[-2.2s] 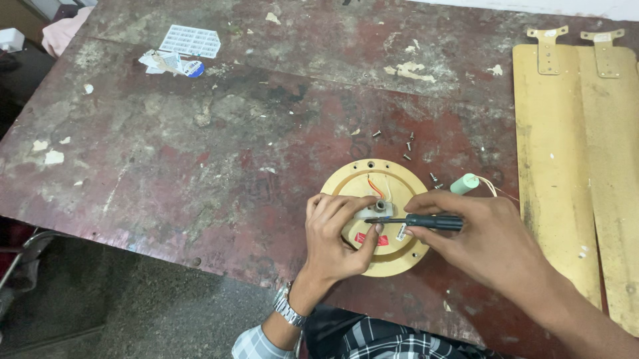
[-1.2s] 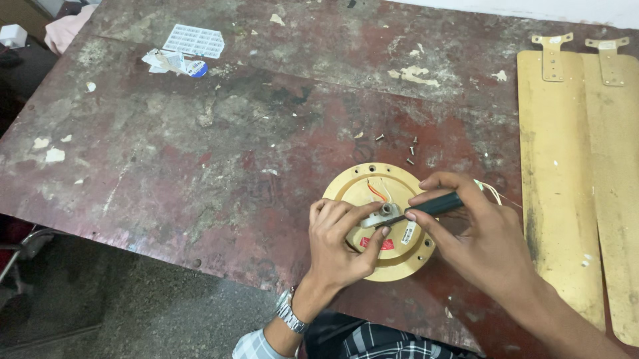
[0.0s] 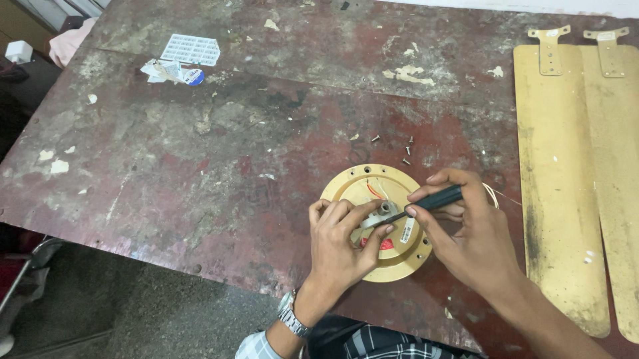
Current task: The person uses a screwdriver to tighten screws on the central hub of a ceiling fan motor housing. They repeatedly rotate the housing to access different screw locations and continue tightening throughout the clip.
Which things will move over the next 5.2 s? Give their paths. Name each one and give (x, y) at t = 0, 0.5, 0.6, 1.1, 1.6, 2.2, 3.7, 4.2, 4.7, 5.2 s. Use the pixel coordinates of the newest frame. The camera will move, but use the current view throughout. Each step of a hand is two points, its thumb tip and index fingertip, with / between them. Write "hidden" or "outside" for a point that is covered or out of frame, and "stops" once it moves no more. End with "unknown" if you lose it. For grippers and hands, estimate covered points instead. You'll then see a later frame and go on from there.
round gold fan motor housing: (376, 222) (379, 226) (381, 228) (387, 230) (383, 228) (381, 232) (383, 231) (380, 228) stops
right hand: (418, 209)/(435, 178) (412, 213)/(430, 196) (413, 215)/(431, 198) (421, 220)/(441, 200) (415, 216)/(435, 196) (413, 216)/(428, 192) (418, 213)/(438, 198) (412, 212)/(432, 194) stops

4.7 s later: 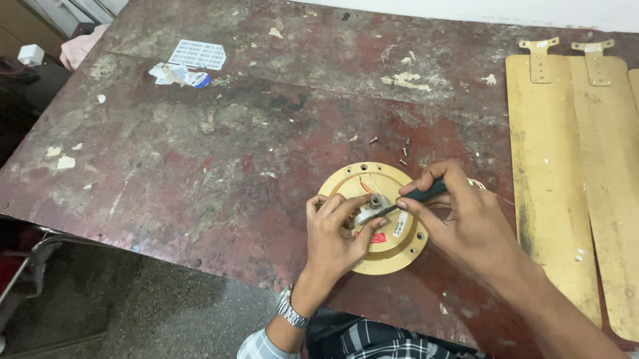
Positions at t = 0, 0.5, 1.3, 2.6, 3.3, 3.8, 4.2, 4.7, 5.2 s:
right hand: (406, 202)/(425, 184) (407, 198)/(425, 181) (399, 191)/(418, 171) (408, 197)/(429, 182) (407, 198)/(426, 179) (402, 199)/(409, 182) (400, 199)/(410, 182) (391, 213)/(407, 198) (393, 212)/(408, 202)

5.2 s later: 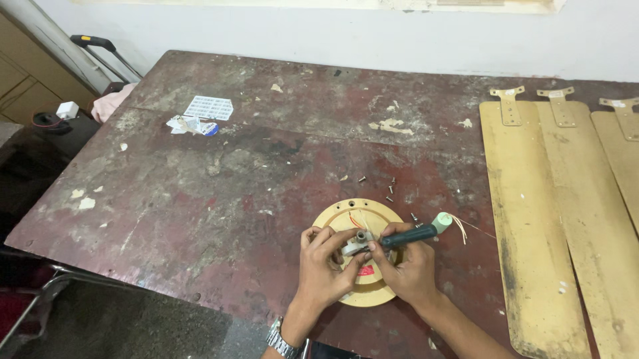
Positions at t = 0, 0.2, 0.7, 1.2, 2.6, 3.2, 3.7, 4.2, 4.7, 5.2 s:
dark green-handled screwdriver: (396, 239) (395, 239) (395, 239) (394, 239) (396, 242) (397, 242) (397, 241) (403, 236) (415, 230) (416, 233)
round gold fan motor housing: (362, 251) (361, 251) (362, 250) (361, 252) (363, 253) (363, 252) (361, 252) (367, 243) (371, 239) (367, 237)
left hand: (366, 257)/(357, 233) (366, 256)/(357, 232) (366, 256)/(358, 231) (368, 258)/(359, 232) (368, 259)/(361, 234) (369, 260)/(361, 232) (359, 248)/(359, 230) (364, 237)/(367, 222) (374, 236)/(378, 220) (371, 227)/(373, 215)
right hand: (373, 243)/(386, 234) (371, 244)/(385, 233) (373, 242)/(385, 231) (372, 243)/(384, 232) (374, 244)/(386, 235) (375, 244)/(387, 233) (374, 244)/(386, 234) (379, 238)/(391, 229) (391, 231)/(403, 221) (391, 235)/(404, 224)

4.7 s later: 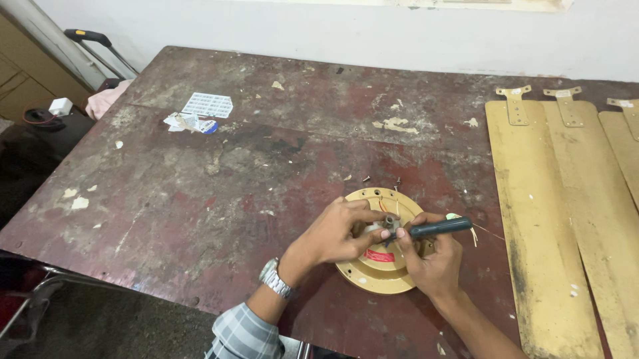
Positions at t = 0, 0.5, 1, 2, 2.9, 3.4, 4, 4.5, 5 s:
dark green-handled screwdriver: (427, 230) (429, 234) (431, 235) (423, 217) (426, 218) (415, 220) (411, 224) (413, 221) (415, 219)
left hand: (386, 237)/(390, 220) (384, 227)/(385, 215) (377, 225)/(376, 216) (381, 223)/(376, 217) (383, 237)/(383, 203) (383, 246)/(384, 217) stops
right hand: (402, 231)/(415, 221) (403, 235)/(416, 224) (403, 236)/(418, 224) (402, 225)/(411, 213) (512, 172)/(471, 212) (470, 182)/(439, 216) (442, 185)/(437, 222) (442, 184)/(439, 222) (447, 177)/(440, 215)

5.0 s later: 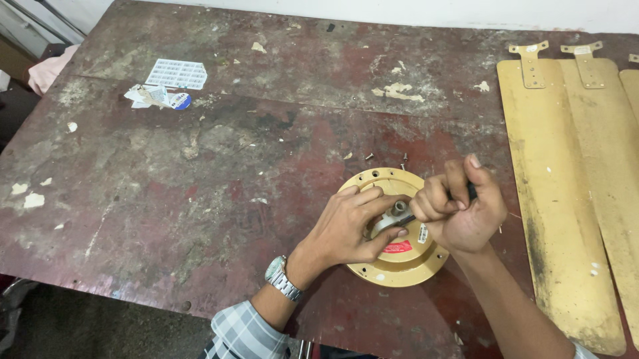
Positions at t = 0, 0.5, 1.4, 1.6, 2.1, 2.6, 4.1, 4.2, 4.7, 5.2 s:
dark green-handled screwdriver: (437, 206) (437, 202) (425, 202) (423, 200) (430, 202) (427, 205) (421, 226) (425, 226) (495, 260) (469, 278)
left hand: (402, 235)/(402, 200) (401, 236)/(404, 197) (396, 229)/(400, 200) (392, 230)/(399, 199) (397, 230)/(402, 199) (397, 231)/(399, 204) (397, 235)/(400, 204) (402, 235)/(403, 203) (400, 219)/(410, 188) (380, 209)/(398, 192)
right hand: (475, 158)/(466, 201) (475, 152)/(467, 195) (481, 160)/(463, 201) (476, 159)/(459, 199) (480, 158)/(463, 198) (466, 151)/(456, 189) (454, 163)/(452, 202) (459, 165)/(454, 204) (550, 226)/(527, 268) (487, 234)/(483, 277)

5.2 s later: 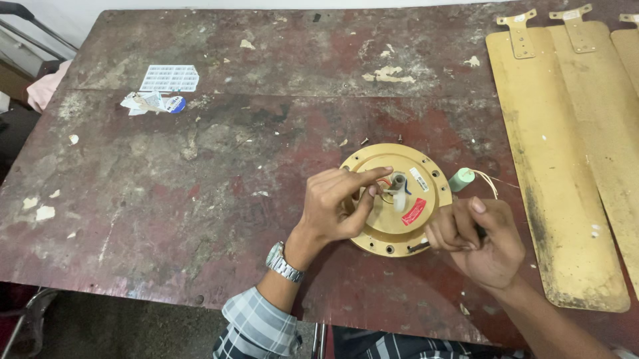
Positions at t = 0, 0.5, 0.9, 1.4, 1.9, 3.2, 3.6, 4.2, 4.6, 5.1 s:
dark green-handled screwdriver: (451, 237) (442, 235) (505, 230) stops
round gold fan motor housing: (395, 199) (395, 197) (400, 196) (393, 198) (398, 201) (403, 204) (393, 204) (345, 190) (324, 193) (363, 215)
left hand: (372, 187)/(388, 168) (377, 188)/(385, 166) (392, 216)/(393, 166) (345, 155)/(353, 151) (338, 159)/(357, 150) (368, 174)/(363, 141) (380, 182)/(373, 179) (349, 194)/(313, 150) (340, 216)/(316, 166) (342, 222)/(341, 172)
right hand: (477, 201)/(476, 244) (483, 204)/(477, 246) (459, 215)/(463, 224) (417, 261)/(455, 174) (422, 260)/(446, 179) (426, 261)/(459, 178) (403, 263)/(448, 174) (351, 245)/(381, 145) (325, 252)/(343, 161) (335, 260)/(336, 194)

